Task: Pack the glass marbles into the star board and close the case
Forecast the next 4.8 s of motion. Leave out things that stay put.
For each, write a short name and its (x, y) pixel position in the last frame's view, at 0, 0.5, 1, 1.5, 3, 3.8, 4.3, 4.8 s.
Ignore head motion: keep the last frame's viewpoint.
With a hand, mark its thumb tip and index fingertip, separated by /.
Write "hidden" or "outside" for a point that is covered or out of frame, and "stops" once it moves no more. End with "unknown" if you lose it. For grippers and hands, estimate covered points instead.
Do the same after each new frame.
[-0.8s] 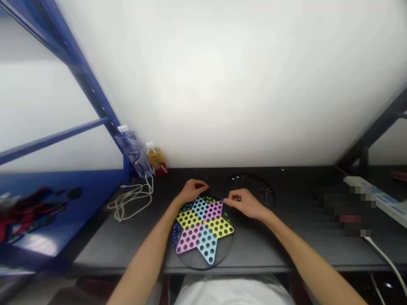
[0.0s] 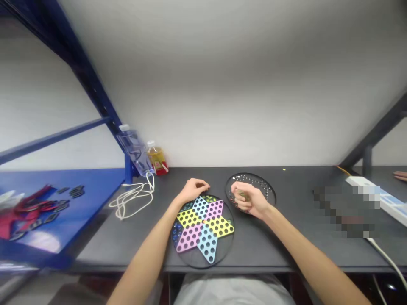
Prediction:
handful of green glass marbles: (242, 195) (247, 189) (252, 184) (250, 188) (256, 209) stops
left hand: (208, 186)/(210, 188) (209, 187)/(210, 188) (209, 186)/(210, 188) (208, 186)/(210, 186) (208, 186)/(210, 187) (204, 188)/(204, 188) (200, 188)/(200, 188) (197, 191)/(196, 193)
right hand: (235, 188)/(235, 193) (227, 219)/(224, 221) (250, 176)/(249, 183) (247, 181)/(253, 189) (256, 188)/(253, 194) stops

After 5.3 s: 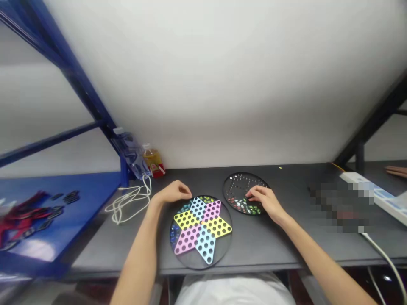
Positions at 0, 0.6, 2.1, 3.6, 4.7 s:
handful of yellow glass marbles: (208, 200) (216, 204) (226, 214) (236, 190) (231, 192)
handful of light blue glass marbles: (186, 208) (193, 203) (209, 198) stops
left hand: (190, 197)/(192, 198) (202, 196)/(204, 197) (196, 176)/(197, 182) stops
right hand: (251, 190)/(250, 196) (245, 192)/(244, 194) (226, 210)/(228, 210) (232, 185)/(234, 194) (230, 191)/(228, 193)

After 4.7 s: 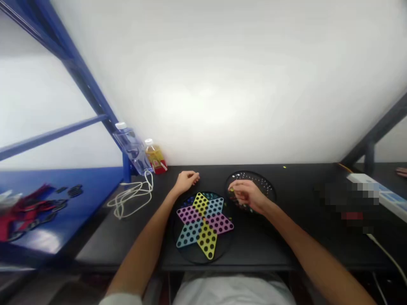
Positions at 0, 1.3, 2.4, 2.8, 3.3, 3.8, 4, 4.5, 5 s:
handful of yellow glass marbles: (234, 191) hidden hidden (239, 190) (247, 188) (254, 185) (256, 200) stops
right hand: (233, 189)/(231, 192) (227, 211)/(227, 210) (226, 207)/(229, 210) (234, 189)/(233, 193) (255, 168)/(258, 177) (247, 174)/(250, 182) (246, 174)/(248, 183) (248, 179)/(247, 187) (248, 181)/(247, 189)

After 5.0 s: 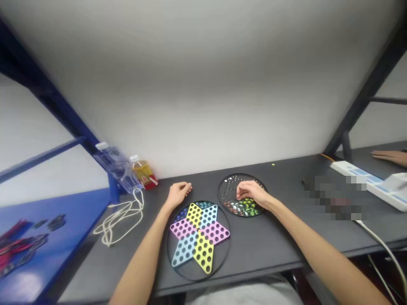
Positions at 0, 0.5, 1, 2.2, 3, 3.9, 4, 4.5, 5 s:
multicolored star checkers board: (198, 230) (198, 230) (198, 230) (192, 238) (199, 234) stops
handful of light blue glass marbles: (204, 205) (204, 205) (204, 205) (204, 205) (204, 205) (204, 205) (204, 205) (223, 220) (228, 202)
left hand: (192, 184)/(192, 190) (192, 184)/(192, 190) (193, 196)/(193, 198) (207, 207)/(208, 207) (199, 191)/(199, 195) (193, 185)/(195, 191) stops
right hand: (239, 186)/(239, 194) (240, 186)/(238, 193) (240, 185)/(238, 191) (231, 197)/(231, 198) (221, 215)/(222, 217) (222, 216)/(223, 216) (221, 213)/(223, 214) (219, 211)/(223, 213) (221, 194)/(225, 206)

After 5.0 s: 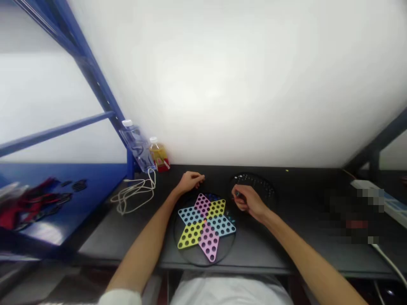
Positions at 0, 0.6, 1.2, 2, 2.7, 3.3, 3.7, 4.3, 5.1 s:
handful of light blue glass marbles: (238, 196) hidden hidden (244, 197) (241, 202) (246, 192) (248, 186) (247, 197) (247, 197)
right hand: (234, 187)/(235, 199) (227, 211)/(227, 211) (239, 188)/(248, 199) (240, 186)/(245, 198) (236, 206)/(235, 208) (250, 169)/(255, 178) (243, 173)/(246, 184) (244, 176)/(240, 187) (247, 177)/(241, 185)

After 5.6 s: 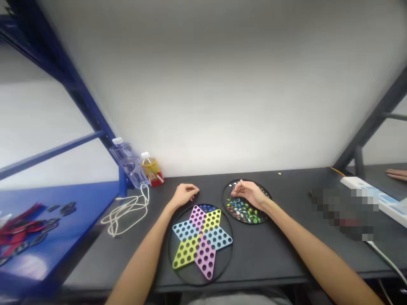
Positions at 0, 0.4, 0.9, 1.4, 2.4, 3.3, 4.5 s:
left hand: (199, 190)/(199, 191) (199, 189)/(199, 191) (200, 190)/(199, 191) (199, 189)/(199, 191) (200, 190)/(200, 191) (200, 190)/(199, 191) (205, 207)/(207, 206)
right hand: (242, 181)/(238, 189) (243, 180)/(240, 187) (238, 195)/(236, 196) (239, 196)/(236, 197) (240, 196)/(235, 199) (243, 196)/(238, 198) (237, 197)/(233, 197)

